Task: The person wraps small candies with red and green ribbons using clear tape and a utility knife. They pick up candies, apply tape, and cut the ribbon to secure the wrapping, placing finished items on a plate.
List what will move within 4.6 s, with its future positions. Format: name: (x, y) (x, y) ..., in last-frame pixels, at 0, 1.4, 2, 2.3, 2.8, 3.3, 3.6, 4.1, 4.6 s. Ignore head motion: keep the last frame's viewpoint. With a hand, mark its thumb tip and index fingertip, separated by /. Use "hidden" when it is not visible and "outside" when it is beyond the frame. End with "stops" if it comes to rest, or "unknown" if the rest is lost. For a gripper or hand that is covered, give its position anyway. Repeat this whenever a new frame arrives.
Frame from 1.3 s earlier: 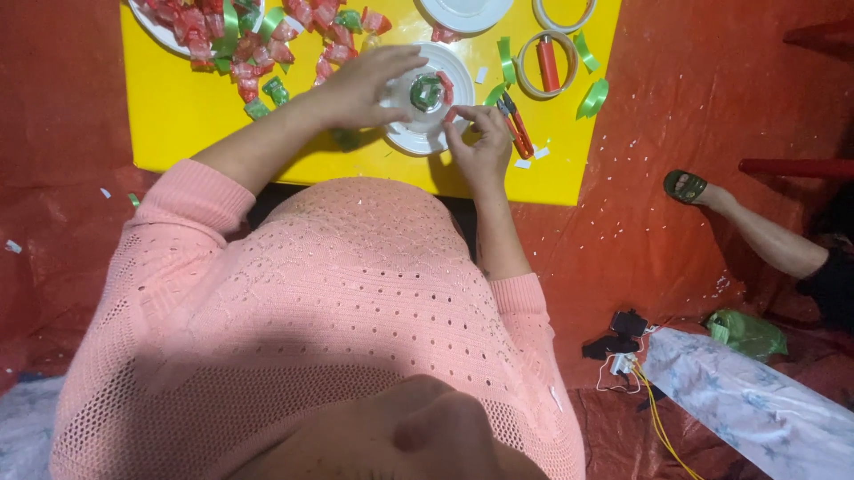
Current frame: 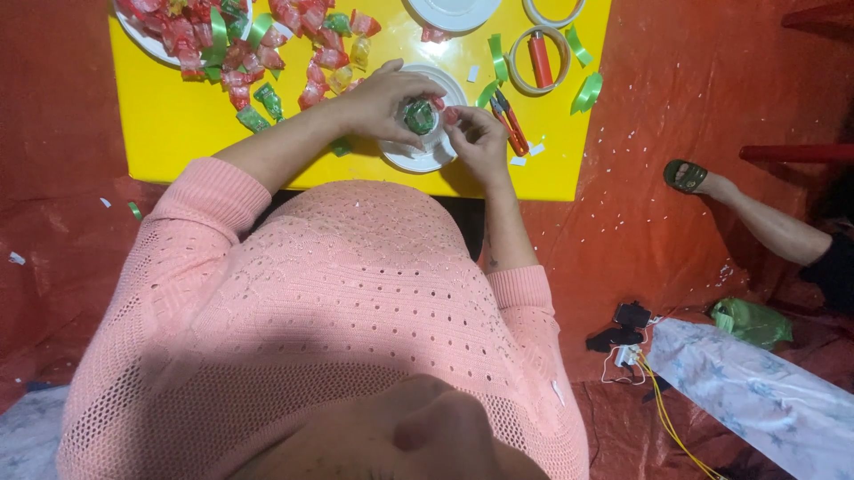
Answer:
red wrapped candy: (448, 116) (443, 110) (443, 109) (443, 109) (442, 110) (445, 110) (444, 110) (440, 98) (440, 98)
left hand: (423, 144)/(444, 98) (423, 139)/(440, 90) (419, 143)/(434, 77) (420, 143)/(442, 81) (416, 142)/(437, 89) (421, 144)/(437, 84) (422, 143)/(434, 82) (399, 115)/(398, 70) (352, 89)/(345, 65)
right hand: (445, 120)/(445, 109) (440, 125)/(446, 109) (447, 120)/(451, 102) (447, 121)/(449, 100) (441, 126)/(447, 99) (452, 124)/(451, 97) (453, 120)/(456, 93) (501, 123)/(504, 110) (502, 121)/(521, 95)

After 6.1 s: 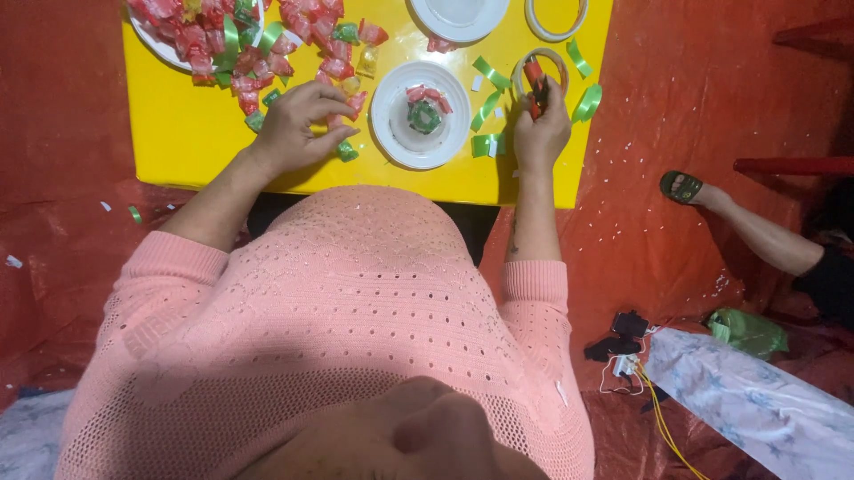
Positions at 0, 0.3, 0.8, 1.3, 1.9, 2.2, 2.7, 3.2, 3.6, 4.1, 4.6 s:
red thread snips: (538, 99) (571, 121) (545, 156) (480, 158) (562, 147) (533, 139) (521, 138) (517, 135) (516, 134) (515, 141) (515, 141)
roll of white tape: (540, 77) (558, 89) (528, 90) (449, 90) (558, 92) (546, 112) (541, 115) (546, 104) stops
red wrapped candy: (355, 103) (355, 103) (355, 103) (355, 103) (350, 106) (360, 103) (359, 104) (383, 126) (380, 118) (406, 131) (423, 146)
left hand: (355, 128)/(355, 113) (365, 137)/(365, 120) (418, 155)/(424, 135) (429, 143)/(442, 123) (349, 113)/(340, 107) (364, 103)/(351, 94) (363, 108)/(358, 100) (386, 137)/(391, 119) (388, 126)/(381, 110) (409, 144)/(401, 124) (413, 160)/(418, 139)
right hand: (527, 98)/(540, 77) (560, 104)/(574, 89) (526, 129)/(553, 113) (445, 142)/(464, 117) (548, 118)/(564, 113) (532, 135)/(539, 112) (507, 131)/(532, 113) (506, 128)/(529, 110) (513, 125)/(537, 114) (408, 145)/(407, 131) (422, 145)/(413, 137)

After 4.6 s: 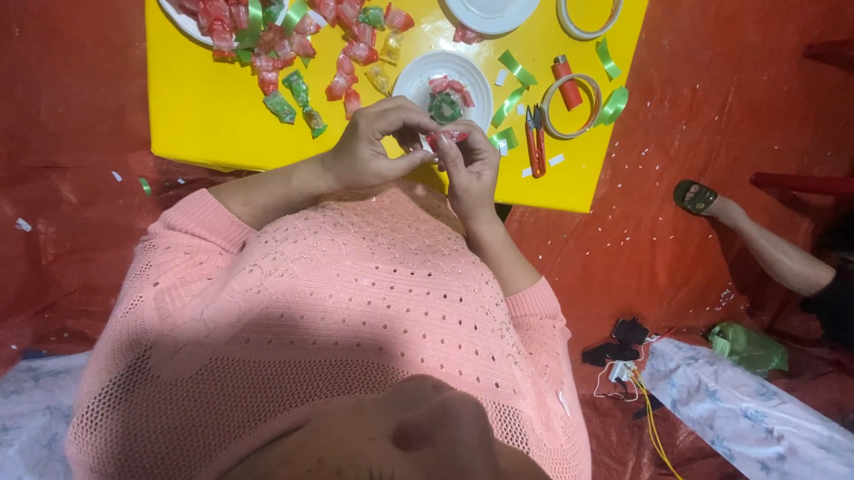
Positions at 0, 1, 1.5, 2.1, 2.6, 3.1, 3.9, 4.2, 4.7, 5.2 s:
red wrapped candy: (444, 137) (456, 146) (473, 153) (468, 114) (468, 110) (464, 109) (455, 106) stops
left hand: (433, 151)/(440, 130) (443, 149)/(459, 136) (444, 161)/(465, 139) (433, 135)/(459, 75) (442, 146)/(452, 87) (444, 146)/(448, 90) (439, 144)/(454, 92) (440, 143)/(454, 89) (447, 145)/(455, 84) (436, 147)/(457, 66)
right hand: (443, 136)/(434, 128) (453, 154)/(457, 136) (465, 160)/(475, 145) (464, 117)/(466, 108) (469, 114)/(468, 103) (465, 116)/(464, 106) (464, 117)/(460, 105) (464, 117)/(462, 104) (470, 117)/(481, 92) (460, 125)/(468, 90)

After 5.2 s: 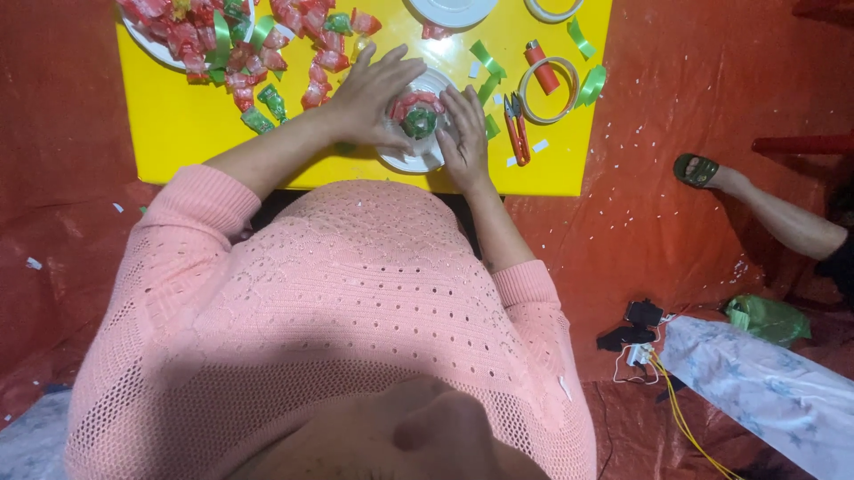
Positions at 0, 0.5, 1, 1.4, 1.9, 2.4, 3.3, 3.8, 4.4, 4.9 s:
red wrapped candy: (331, 60) (331, 60) (331, 60) (331, 60) (331, 60) (340, 57) (392, 108) (405, 127) (408, 139) (413, 138)
left hand: (417, 152)/(428, 70) (427, 152)/(439, 92) (425, 154)/(440, 91) (416, 158)/(419, 62) (333, 73)/(322, 58) (343, 84)/(339, 48) (389, 115)/(390, 92) (397, 139)/(402, 136) (400, 142)/(407, 138) (398, 136)/(409, 136)
right hand: (437, 127)/(442, 93) (441, 127)/(442, 93) (442, 129)/(448, 90) (448, 129)/(468, 91) (445, 131)/(471, 93) (445, 129)/(467, 95) (431, 131)/(431, 121) (424, 133)/(415, 118) (420, 133)/(410, 128) (424, 135)/(411, 129)

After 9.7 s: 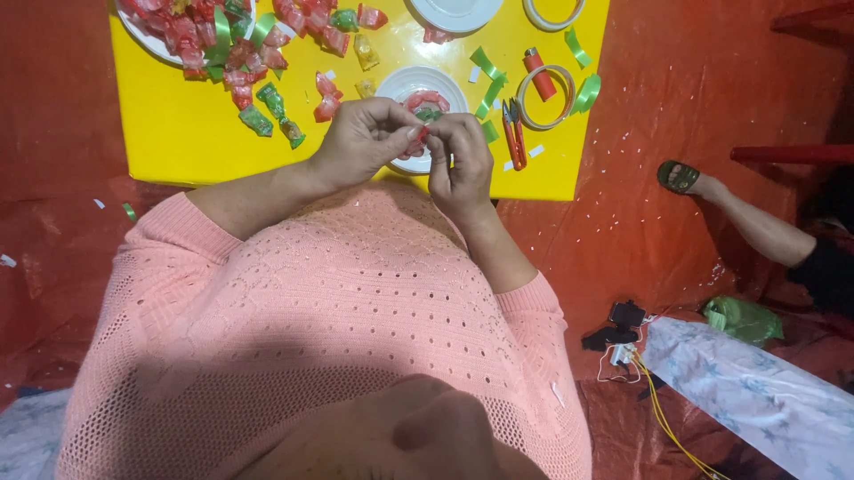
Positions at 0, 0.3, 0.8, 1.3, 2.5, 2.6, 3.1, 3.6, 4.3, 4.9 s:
roll of white tape: (546, 97) (546, 97) (546, 97) (546, 97) (546, 97) (546, 97) (547, 101) (523, 120) (410, 104) (408, 103)
red wrapped candy: (418, 139) (421, 139) (421, 142) (416, 154) (415, 152) (413, 149) (404, 109) (407, 102) (404, 123) (405, 121)
left hand: (417, 133)/(426, 128) (420, 135)/(429, 130) (418, 140)/(430, 139) (408, 164)/(413, 155) (415, 158)/(420, 150) (411, 150)/(415, 142) (399, 106)/(407, 81) (407, 112)/(413, 81) (390, 109)/(407, 111) (399, 118)/(412, 116)
right hand: (435, 132)/(423, 129) (437, 135)/(423, 133) (436, 137)/(421, 142) (423, 162)/(422, 147) (417, 157)/(420, 143) (439, 148)/(447, 132) (525, 113)/(529, 104) (546, 130)/(558, 111) (418, 130)/(457, 80) (415, 131)/(457, 79)

